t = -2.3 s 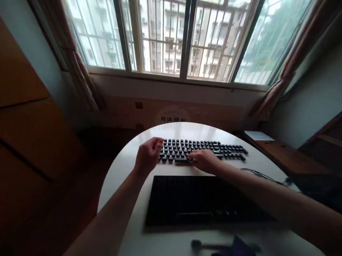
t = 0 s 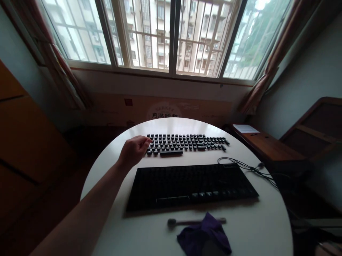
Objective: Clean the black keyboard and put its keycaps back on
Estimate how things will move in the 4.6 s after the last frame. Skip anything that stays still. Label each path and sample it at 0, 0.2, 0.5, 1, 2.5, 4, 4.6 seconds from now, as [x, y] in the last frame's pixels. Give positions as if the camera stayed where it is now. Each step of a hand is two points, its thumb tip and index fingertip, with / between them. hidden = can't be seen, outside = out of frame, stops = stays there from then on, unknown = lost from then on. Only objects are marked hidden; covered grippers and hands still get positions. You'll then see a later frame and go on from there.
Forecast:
wire keycap puller: hidden hidden hidden [252, 166] [204, 182] [216, 179] [218, 177]
small black keycap: [195, 195] [195, 195] [195, 195] [195, 195] [195, 195] [194, 182] [192, 164]
left hand: [150, 142]/[152, 144] [152, 142]/[153, 145] [182, 149]/[180, 154] [192, 173]/[188, 169] [193, 179]/[194, 166] [194, 174]/[194, 168] [194, 164]/[188, 170]

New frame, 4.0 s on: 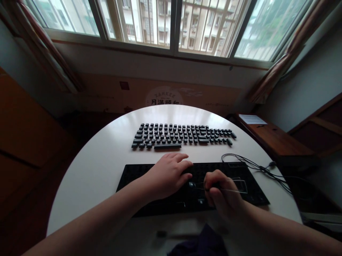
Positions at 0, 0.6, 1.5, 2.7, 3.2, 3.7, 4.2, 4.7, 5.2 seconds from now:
wire keycap puller: [220, 187] [224, 187] [194, 156] [190, 144] [204, 129] [227, 180] [224, 185] [220, 190] [221, 194]
small black keycap: [191, 185] [190, 164] [182, 152] [185, 146] stops
left hand: [192, 176]/[192, 167] [192, 166]/[185, 173] [190, 156]/[183, 160] [185, 172]/[175, 177] [185, 174]/[175, 177] [192, 186]/[187, 181] [195, 197]/[206, 180] stops
right hand: [209, 190]/[208, 191] [212, 186]/[212, 188] [186, 158]/[183, 157] [185, 147]/[184, 146] [196, 129]/[192, 131] [232, 180]/[222, 178] [216, 191]/[213, 194] [209, 199]/[211, 201] [209, 204]/[210, 204]

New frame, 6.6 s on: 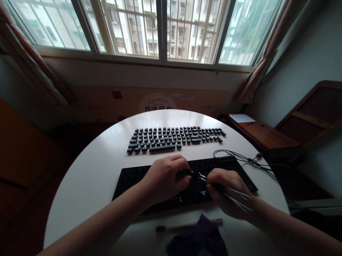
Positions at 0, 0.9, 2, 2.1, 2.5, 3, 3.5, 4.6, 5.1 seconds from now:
wire keycap puller: [222, 189] [206, 171] [190, 144] [190, 144] [190, 144] [194, 139] [228, 169] [217, 178] [220, 184]
small black keycap: [194, 174] [189, 169] [184, 146] stops
left hand: [187, 178]/[188, 173] [187, 176]/[187, 172] [178, 178]/[171, 182] [178, 178]/[171, 182] [178, 176]/[172, 180] [179, 175]/[172, 180] [191, 184]/[190, 166] [199, 195]/[197, 168] [198, 195]/[197, 168]
right hand: [209, 187]/[212, 190] [195, 173]/[190, 170] [186, 147]/[184, 147] [186, 146]/[184, 147] [186, 146]/[184, 145] [187, 140]/[186, 140] [227, 158]/[216, 165] [208, 184]/[211, 190] [211, 191]/[213, 194]

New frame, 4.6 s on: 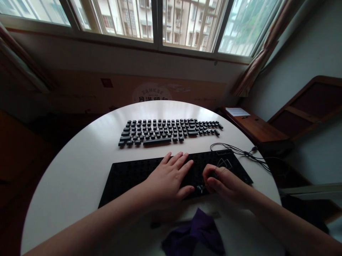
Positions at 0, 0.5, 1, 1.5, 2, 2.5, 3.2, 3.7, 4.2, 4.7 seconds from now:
wire keycap puller: [215, 173] [218, 179] [227, 170] [219, 195] [228, 183] [209, 181] [194, 135] [193, 137] [200, 127] [238, 165]
small black keycap: [200, 188] [201, 188] [205, 170] [195, 166] [190, 163] [191, 165] [187, 137] stops
left hand: [195, 189]/[193, 162] [195, 189]/[193, 162] [193, 187]/[194, 162] [196, 172]/[191, 175] [194, 171]/[186, 176] [195, 172]/[191, 176] [183, 168]/[179, 172] [184, 171]/[179, 175] [184, 171]/[180, 175] [191, 178]/[187, 180]
right hand: [206, 180]/[208, 185] [209, 187]/[210, 189] [226, 172]/[220, 173] [210, 196]/[205, 198] [219, 182]/[213, 180] [199, 172]/[191, 167] [189, 137]/[186, 135] [188, 139]/[185, 137] [193, 126]/[191, 128] [234, 162]/[222, 163]

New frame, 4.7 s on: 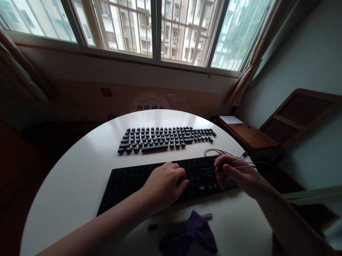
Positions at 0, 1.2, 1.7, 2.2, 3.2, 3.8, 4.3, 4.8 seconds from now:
wire keycap puller: [227, 167] [217, 186] [225, 180] [216, 205] [197, 180] [198, 136] [195, 144] [196, 144]
small black keycap: [201, 188] [202, 189] [206, 179] [196, 181] [182, 164] [191, 138] [188, 145] [188, 145]
left hand: [186, 182]/[183, 183] [194, 191]/[193, 170] [193, 191]/[193, 169] [198, 187]/[193, 187] [189, 168]/[180, 171] [176, 154]/[175, 148] [178, 159]/[178, 154] [178, 158]/[179, 155]
right hand: [223, 164]/[214, 166] [208, 192]/[209, 192] [222, 177]/[216, 181] [208, 221]/[208, 210] [189, 171]/[183, 166] [193, 140]/[190, 138] [190, 146]/[187, 143] [190, 145]/[188, 144]

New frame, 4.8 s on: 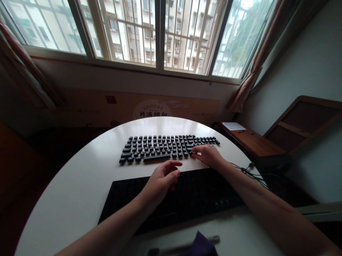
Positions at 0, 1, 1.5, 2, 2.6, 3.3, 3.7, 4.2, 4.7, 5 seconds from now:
wire keycap puller: [199, 154] [240, 186] [240, 191] [229, 190] [236, 194] [242, 193] [229, 230] [209, 209] [193, 174] [192, 177]
small black keycap: hidden [218, 202] [218, 202] [218, 202] [217, 201] [218, 193] [200, 194] [185, 180] [180, 170] [181, 173]
left hand: [182, 171]/[182, 166] [200, 221]/[208, 203] [192, 200]/[193, 177] [193, 204]/[194, 179] [194, 202]/[193, 179] [193, 198]/[194, 181] [201, 197]/[195, 194] [185, 185]/[181, 187] [184, 175]/[179, 177] [184, 172]/[179, 175]
right hand: [194, 155]/[192, 153] [235, 185]/[228, 186] [238, 188]/[231, 191] [223, 188]/[222, 194] [224, 198]/[224, 202] [241, 192]/[235, 194] [211, 235]/[210, 226] [200, 203]/[200, 206] [185, 172]/[181, 170] [184, 176]/[180, 173]

